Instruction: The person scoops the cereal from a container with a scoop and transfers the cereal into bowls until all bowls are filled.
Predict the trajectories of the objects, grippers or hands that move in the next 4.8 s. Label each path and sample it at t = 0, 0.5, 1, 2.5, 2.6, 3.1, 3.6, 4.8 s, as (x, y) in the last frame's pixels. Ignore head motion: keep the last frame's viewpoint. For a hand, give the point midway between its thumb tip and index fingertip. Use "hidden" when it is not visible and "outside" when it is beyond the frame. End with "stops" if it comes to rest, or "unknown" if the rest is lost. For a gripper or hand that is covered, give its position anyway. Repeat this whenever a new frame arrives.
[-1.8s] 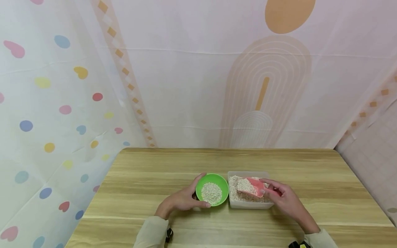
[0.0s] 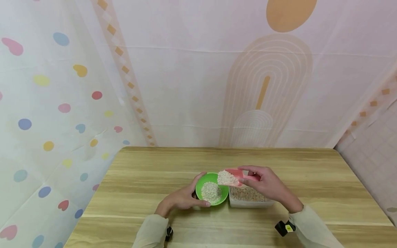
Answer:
pink plastic scoop: (234, 178) (227, 183) (225, 184) (225, 181) (225, 181) (227, 180) (236, 177) (261, 183)
right hand: (229, 175) (221, 179) (218, 180) (216, 179) (216, 179) (219, 177) (230, 173) (253, 182)

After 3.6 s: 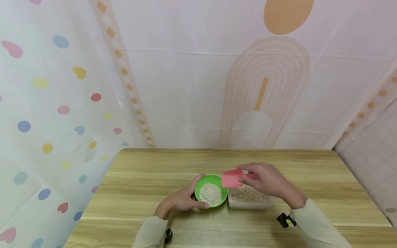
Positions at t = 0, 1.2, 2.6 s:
pink plastic scoop: (235, 178) (260, 184) (255, 193)
left hand: (198, 187) (197, 186) (202, 180)
right hand: (229, 174) (252, 183) (247, 191)

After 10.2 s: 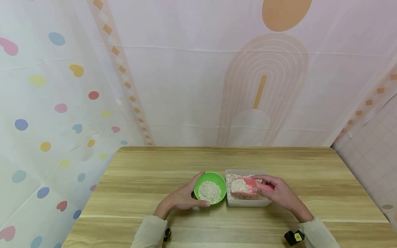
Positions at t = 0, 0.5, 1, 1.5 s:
pink plastic scoop: (248, 187) (248, 186) (244, 180) (236, 175)
right hand: (243, 183) (243, 183) (240, 178) (230, 173)

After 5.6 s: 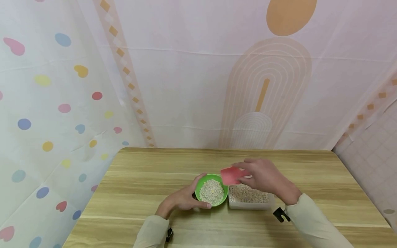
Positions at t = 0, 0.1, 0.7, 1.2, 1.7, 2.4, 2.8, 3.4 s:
pink plastic scoop: (233, 175) (236, 175) (254, 176) (262, 181) (261, 184) (256, 187) stops
right hand: (225, 174) (229, 173) (247, 174) (254, 180) (253, 183) (248, 185) stops

